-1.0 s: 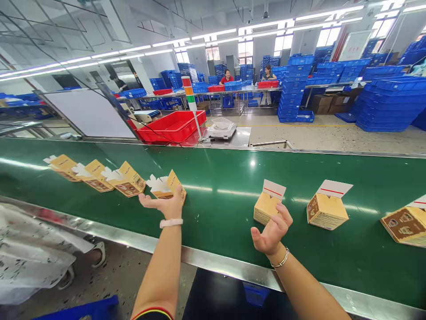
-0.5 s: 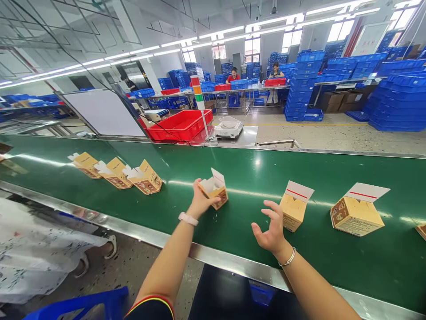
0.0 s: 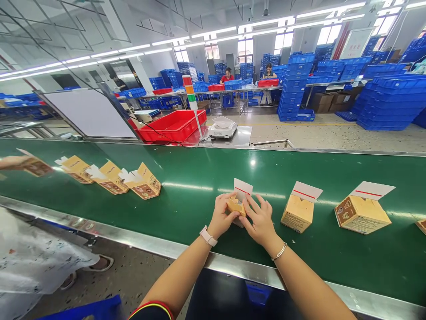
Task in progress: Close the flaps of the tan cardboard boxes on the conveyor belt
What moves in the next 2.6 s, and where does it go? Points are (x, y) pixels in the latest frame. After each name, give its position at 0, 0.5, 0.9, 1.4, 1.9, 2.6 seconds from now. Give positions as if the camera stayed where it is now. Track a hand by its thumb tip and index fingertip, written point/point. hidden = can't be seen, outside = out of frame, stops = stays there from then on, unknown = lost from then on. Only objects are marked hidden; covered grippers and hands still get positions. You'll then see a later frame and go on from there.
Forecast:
tan cardboard box with white flaps: (238, 205) (251, 211) (259, 211) (274, 209) stops
tan cardboard box with white flaps: (143, 182) (143, 182) (143, 182) (164, 186) (211, 194) (241, 201)
left hand: (239, 211)/(236, 199) (249, 206)/(243, 198) (256, 200)/(252, 195) (170, 183)/(143, 182) (219, 198)/(205, 188) (240, 205)/(244, 204)
right hand: (241, 216)/(240, 203) (255, 205)/(260, 200) (265, 199)/(269, 193) (261, 224)/(271, 219) (242, 225)/(240, 209) (247, 208)/(245, 196)

